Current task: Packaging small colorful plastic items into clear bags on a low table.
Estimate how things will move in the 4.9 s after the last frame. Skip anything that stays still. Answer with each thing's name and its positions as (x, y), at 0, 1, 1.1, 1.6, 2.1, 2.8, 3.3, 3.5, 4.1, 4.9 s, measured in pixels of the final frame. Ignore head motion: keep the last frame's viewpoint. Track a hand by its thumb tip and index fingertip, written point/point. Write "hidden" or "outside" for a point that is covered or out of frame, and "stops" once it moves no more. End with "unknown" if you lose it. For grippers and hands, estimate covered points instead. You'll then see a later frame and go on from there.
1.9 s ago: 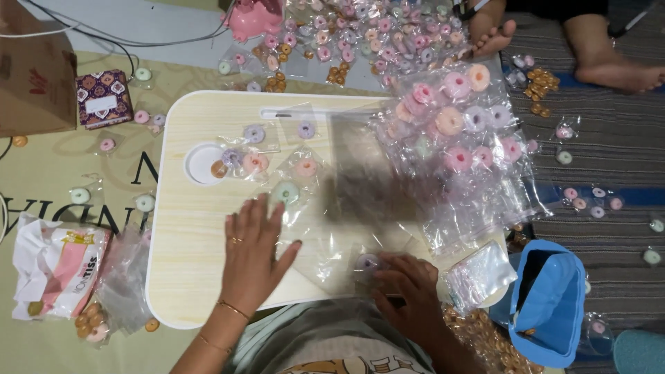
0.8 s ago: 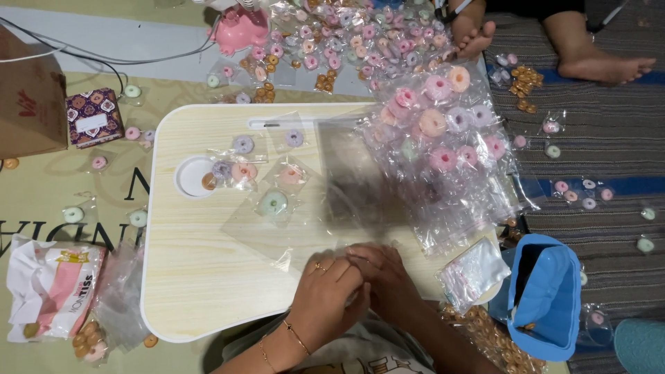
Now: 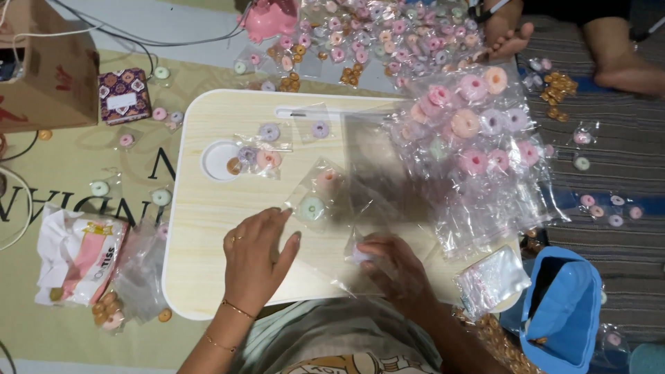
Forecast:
large clear plastic bag: (348, 229) (351, 243) (350, 238) (352, 245) (351, 238) (345, 239) (346, 242) (344, 243) (342, 241) (346, 236)
wrapped purple plastic ring: (362, 253) (328, 254) (325, 249) (315, 251) (311, 238) (287, 232) (290, 236) (289, 235) hidden hidden
left hand: (299, 240)/(290, 216) (302, 257)/(291, 224) (301, 257)/(291, 223) (287, 246)/(287, 219) (287, 244)/(285, 211) (293, 256)/(287, 217) (293, 254)/(289, 216) (295, 251)/(290, 212) (314, 237)/(310, 202) (295, 240)/(298, 211)
right hand: (364, 267)/(360, 252) (336, 269)/(334, 244) (337, 268)/(336, 244) (329, 268)/(327, 259) (325, 267)/(327, 253) (311, 274)/(298, 242) (318, 263)/(318, 227) (313, 255)/(315, 218) (318, 255)/(322, 212) (323, 274)/(313, 254)

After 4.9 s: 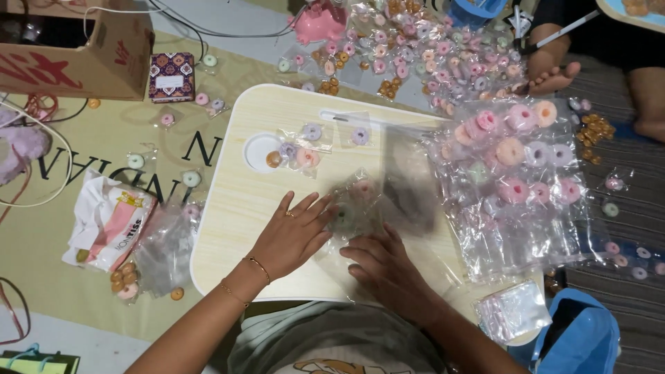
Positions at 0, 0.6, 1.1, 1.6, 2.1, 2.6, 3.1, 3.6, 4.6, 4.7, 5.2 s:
large clear plastic bag: (379, 239) (366, 240) (367, 246) (363, 243) (354, 224) (353, 220) (350, 224) (357, 237) (348, 239) stops
wrapped purple plastic ring: hidden hidden (311, 218) (311, 212) (307, 197) (307, 197) (307, 197) (302, 209) (294, 218) stops
wrapped purple plastic ring: (312, 132) (312, 132) (312, 132) (312, 132) (446, 284) (426, 313) (378, 298) (370, 276) (351, 229) (350, 224) (353, 221)
left hand: (329, 236)/(334, 208) (332, 233)/(338, 202) (350, 272)/(348, 231) (346, 266)/(345, 228) (371, 290)/(375, 245) (375, 315)/(380, 259) (367, 297)/(378, 259) (328, 255)/(314, 211) (320, 261)/(301, 214) (319, 260)/(304, 215) (319, 262)/(306, 217)
right hand: (352, 273)/(345, 251) (387, 324)/(377, 303) (365, 194)/(360, 178) (331, 154)/(330, 143) (486, 287)/(482, 287) (465, 333)/(470, 323) (392, 318)/(385, 308) (373, 322)/(369, 291) (341, 268)/(345, 236) stops

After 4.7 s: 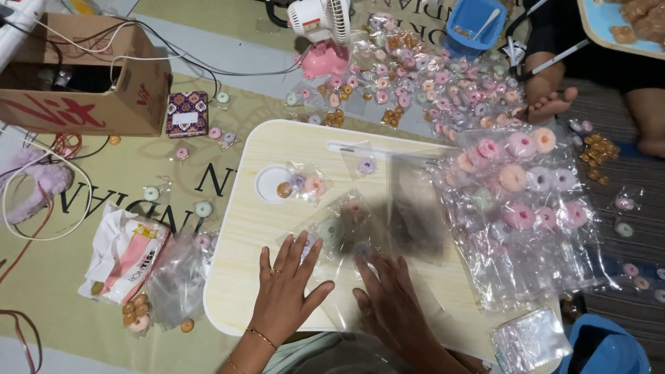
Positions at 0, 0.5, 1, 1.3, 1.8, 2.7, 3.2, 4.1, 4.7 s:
large clear plastic bag: (362, 265) (362, 268) (360, 263) (358, 257) (359, 259) (369, 255) (363, 259) (354, 240) (353, 242)
wrapped purple plastic ring: (363, 250) (365, 247) (368, 238) stops
wrapped purple plastic ring: (367, 165) (367, 165) (367, 165) (367, 165) (367, 165) (367, 165) (390, 177) (400, 284) (437, 301)
left hand: (333, 287)/(317, 243) (333, 289)/(319, 244) (331, 284)/(316, 240) (329, 284)/(315, 238) (364, 269)/(359, 229) (348, 284)/(345, 247) (349, 302)/(354, 284) (400, 292)/(401, 282) (413, 331)/(398, 287)
right hand: (356, 293)/(359, 261) (355, 293)/(360, 259) (355, 285)/(364, 247) (352, 289)/(365, 248) (354, 291)/(362, 247) (384, 193)/(384, 179) (380, 190)/(389, 176) (419, 296)/(410, 292) (448, 319)/(438, 307)

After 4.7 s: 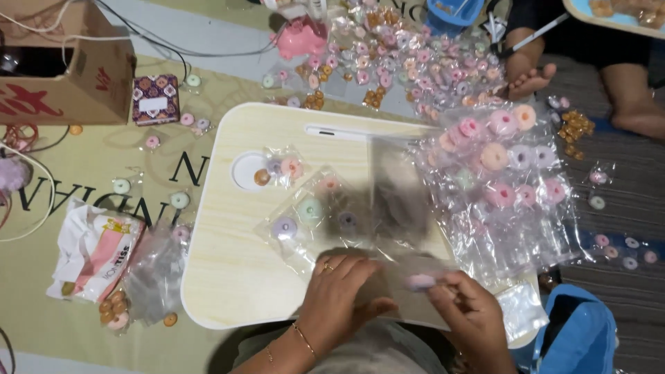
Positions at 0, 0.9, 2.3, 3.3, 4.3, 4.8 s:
large clear plastic bag: (335, 226) (338, 243) (344, 244) stops
wrapped purple plastic ring: (347, 220) (347, 220) hidden (351, 217) (363, 215) (364, 213)
wrapped purple plastic ring: (420, 282) (391, 302) (338, 254) (338, 251) (346, 250) (346, 250)
left hand: (396, 313)/(381, 270) (383, 311)/(387, 276) (323, 259)/(311, 221) (326, 263)/(313, 222) (328, 256)/(316, 216) (328, 256)/(317, 216)
right hand: (431, 298)/(421, 287) (407, 306)/(397, 299) (354, 280)/(358, 248) (345, 267)/(351, 234) (345, 259)/(345, 229) (344, 259)/(344, 228)

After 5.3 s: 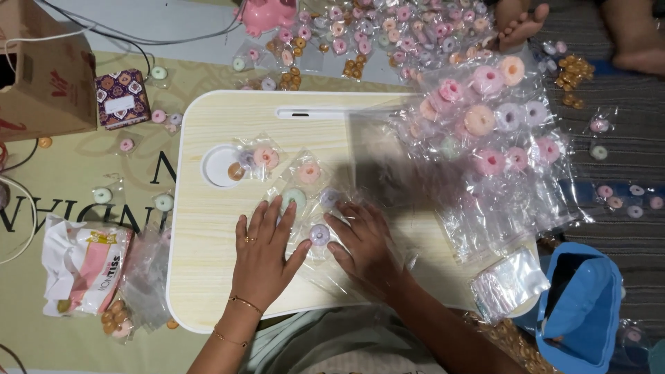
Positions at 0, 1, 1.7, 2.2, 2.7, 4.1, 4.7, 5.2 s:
large clear plastic bag: (330, 231) (330, 229) (324, 238) (313, 217) (316, 237) (332, 235) (316, 234) (323, 234)
right hand: (325, 242)/(322, 212) (327, 242)/(321, 212) (330, 254)/(330, 228) (327, 240)/(326, 217) (328, 244)/(327, 226) (337, 269)/(326, 232) (380, 302)/(367, 252) (404, 316)/(393, 288)

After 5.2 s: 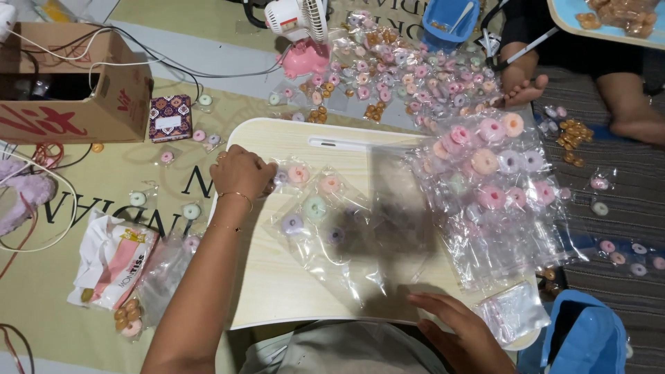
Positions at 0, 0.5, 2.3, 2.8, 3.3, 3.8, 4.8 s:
large clear plastic bag: (348, 239) (348, 239) (345, 234) (348, 234) (346, 239) (341, 239) (334, 243)
wrapped purple plastic ring: (279, 178) hidden (537, 310) (411, 313) (386, 287) (339, 264) hidden
left hand: (272, 166)/(263, 177) (313, 224)/(314, 223) (386, 304)/(372, 287) (370, 293)/(364, 294) (371, 300)/(366, 297) (292, 256)/(284, 224) (310, 263)/(304, 227)
right hand: (419, 329)/(409, 301) (406, 320)/(401, 290) (516, 310)/(518, 313) (432, 309)/(425, 304) (409, 302)/(399, 285) (364, 282)/(363, 251) (323, 286)/(315, 259)

